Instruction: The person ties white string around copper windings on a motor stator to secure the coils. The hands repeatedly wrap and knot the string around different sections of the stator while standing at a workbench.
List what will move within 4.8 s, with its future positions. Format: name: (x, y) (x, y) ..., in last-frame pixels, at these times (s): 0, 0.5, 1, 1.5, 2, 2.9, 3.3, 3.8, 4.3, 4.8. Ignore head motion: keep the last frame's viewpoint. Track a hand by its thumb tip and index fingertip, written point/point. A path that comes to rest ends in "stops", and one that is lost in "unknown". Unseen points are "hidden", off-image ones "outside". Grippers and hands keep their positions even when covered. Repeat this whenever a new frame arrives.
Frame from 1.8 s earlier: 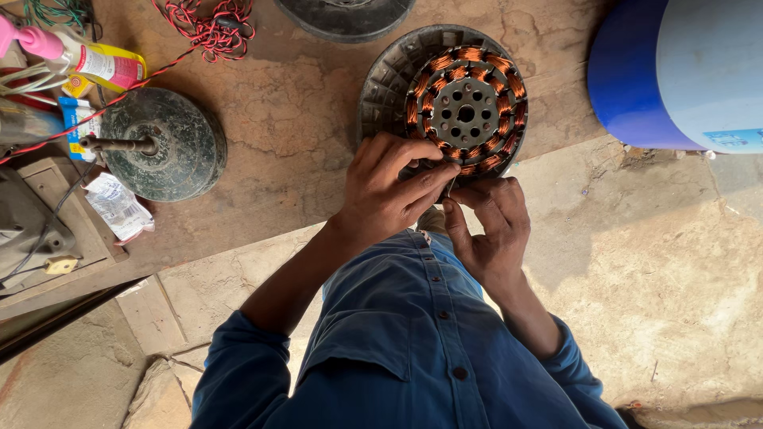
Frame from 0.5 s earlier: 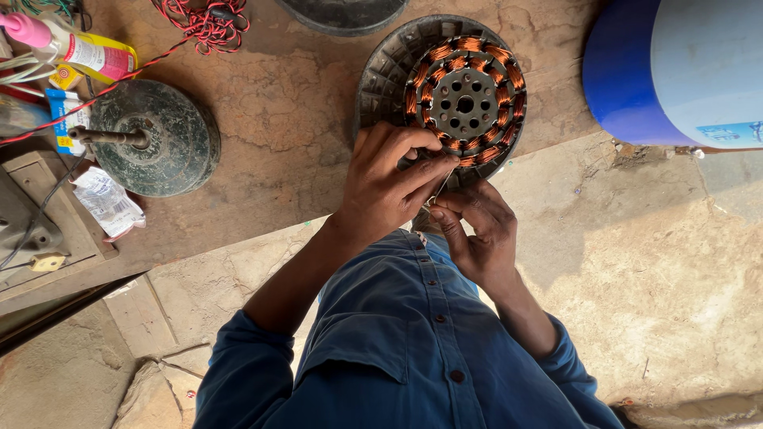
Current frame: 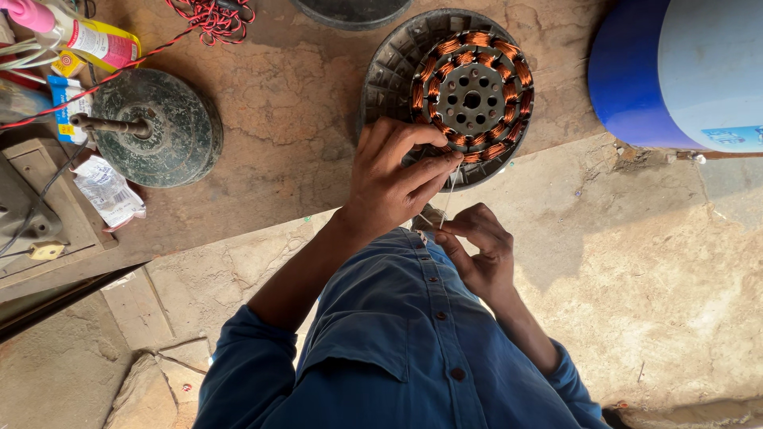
white string: (447, 203) (449, 212) (449, 193) (455, 240) (383, 199) (319, 185) (312, 189) (309, 181) (313, 183) (308, 171)
left hand: (454, 169)/(460, 158) (450, 205)/(469, 198) (443, 252)/(453, 242) (461, 292)/(467, 243) (306, 197)/(309, 189) (193, 153)/(167, 135) (467, 293)/(476, 245) (238, 174)/(224, 158) (383, 238)/(387, 235) (451, 280)/(453, 231)
right hand: (433, 238)/(439, 229) (437, 254)/(439, 243) (576, 255)/(575, 256) (458, 265)/(459, 257) (611, 221)/(616, 217) (556, 221)/(562, 213) (456, 276)/(459, 262) (569, 245)/(573, 240) (492, 251)/(492, 243) (466, 267)/(469, 256)

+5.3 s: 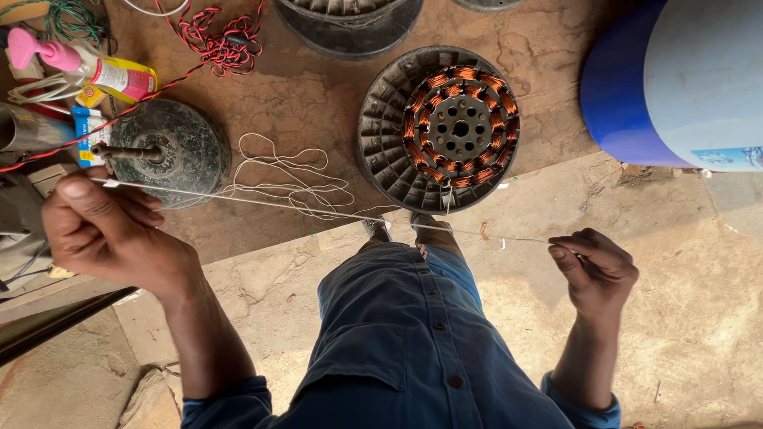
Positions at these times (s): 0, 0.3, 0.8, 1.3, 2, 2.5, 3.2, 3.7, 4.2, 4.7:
white string: (292, 193) (285, 177) (297, 192) (298, 190) (299, 190) (302, 189) (289, 184) (286, 187) stops
left hand: (103, 184)/(137, 182) (365, 231)/(366, 220) (455, 261)/(471, 239) (453, 263)/(467, 245) (466, 276)/(471, 255) (456, 246)/(460, 234) (450, 231)/(440, 235) (450, 230)/(439, 235) (449, 232)/(442, 232) (455, 216)/(450, 199)
right hand: (552, 249)/(556, 242) (511, 290)/(513, 281) (456, 331)/(455, 317) (452, 324)/(465, 312) (544, 242)/(541, 228) (487, 249)/(499, 238) (507, 176)/(520, 174) (485, 170)/(498, 165) (475, 157)/(487, 152) (461, 151)/(470, 144)

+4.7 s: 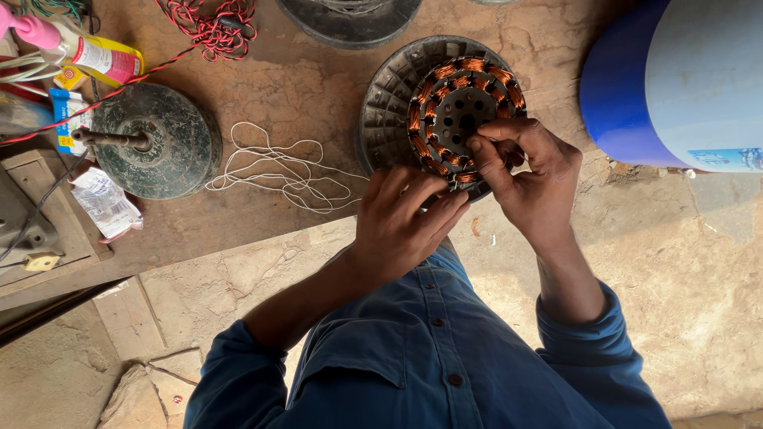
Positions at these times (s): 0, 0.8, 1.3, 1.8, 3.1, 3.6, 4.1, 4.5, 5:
white string: (286, 175) (289, 175) (300, 183) (312, 185) (341, 202) (356, 194) (401, 204) (430, 189) (433, 194)
left hand: (465, 207)/(462, 190) (468, 217)/(462, 205) (451, 230)/(449, 218) (483, 288)/(481, 280) (439, 233)/(449, 242) (433, 225)/(444, 233) (430, 231)/(441, 240) (410, 226)/(424, 232) (439, 228)/(448, 239)
right hand: (474, 140)/(483, 133) (472, 187)/(488, 172) (439, 321)/(440, 291) (522, 238)/(507, 213) (476, 230)/(475, 205) (563, 274)/(559, 274) (520, 222)/(510, 200) (545, 230)/(532, 228) (523, 241)/(526, 228)

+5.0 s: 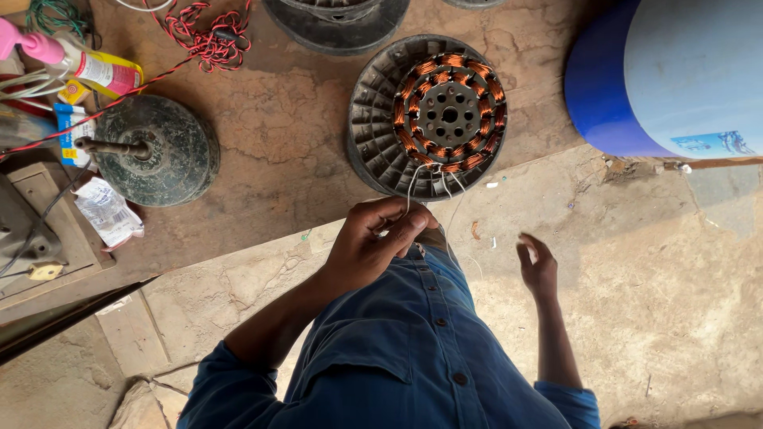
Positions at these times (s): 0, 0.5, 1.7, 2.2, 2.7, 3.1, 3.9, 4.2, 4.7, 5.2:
white string: (415, 185) (425, 181) (427, 141) (448, 129) (437, 125) (439, 127) (440, 131) (443, 127) stops
left hand: (421, 217)/(432, 229) (393, 208)/(407, 218) (430, 155)/(451, 141) (425, 169)/(425, 155) (428, 173)/(417, 156) (431, 171)/(419, 155) (430, 171)/(417, 151) (433, 172)/(424, 155) (434, 184)/(437, 167) (431, 180)/(436, 165)
right hand: (517, 238)/(520, 226) (545, 226)/(533, 227) (435, 191)/(439, 188) (434, 193)/(440, 189) (432, 152)/(439, 142) (434, 151)/(441, 141) (428, 162)/(433, 150) (428, 150)/(436, 137) stops

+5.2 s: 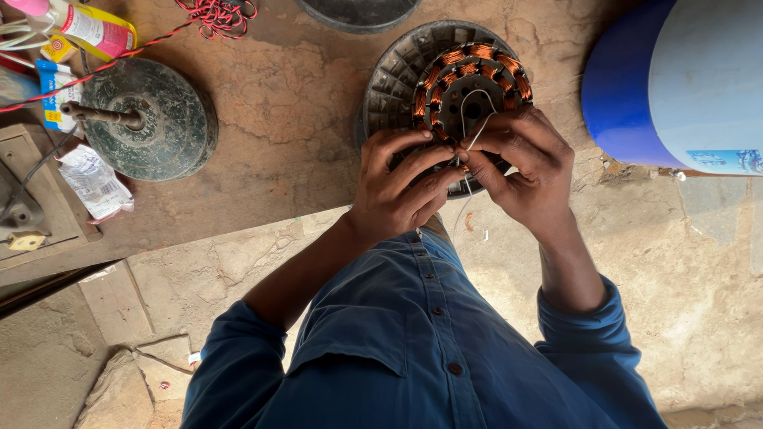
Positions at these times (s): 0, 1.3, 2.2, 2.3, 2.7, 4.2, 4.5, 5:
white string: (477, 133) (480, 145) (476, 185) (475, 185) (463, 189) (446, 198) (448, 201) (442, 209)
left hand: (455, 187)/(462, 171) (448, 176)/(461, 156) (445, 176)/(462, 160) (446, 174)/(463, 160) (447, 176)/(464, 161) (441, 178)/(457, 165) stops
right hand: (456, 161)/(466, 145) (459, 191)/(486, 178) (501, 216)/(508, 204) (484, 199)/(492, 195) (460, 205)/(469, 202) (438, 231)/(442, 223) (437, 232)/(442, 223) (431, 245)/(435, 236)

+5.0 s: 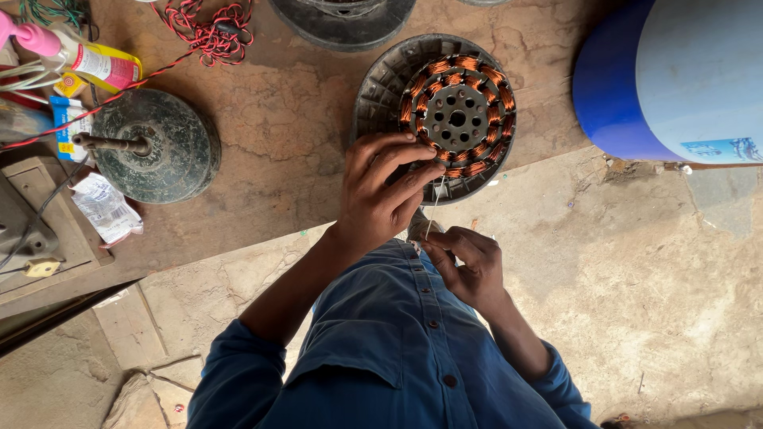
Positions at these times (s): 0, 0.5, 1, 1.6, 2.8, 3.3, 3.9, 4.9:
white string: (434, 212) (442, 193) (447, 198) (443, 210) (304, 193) (310, 197) (354, 226) (315, 218)
left hand: (424, 180)/(442, 169) (458, 262)/(469, 243) (442, 251)/(446, 243) (428, 279)/(431, 256) (434, 284)/(429, 236) (157, 165)/(155, 151) (357, 252)/(366, 246) (353, 267)/(327, 244)
right hand: (425, 248)/(428, 239) (446, 263)/(449, 253) (584, 278)/(586, 276) (433, 269)/(432, 262) (477, 267)/(482, 255) (566, 210)/(573, 206) (541, 235)/(547, 226) (540, 260)/(545, 252)

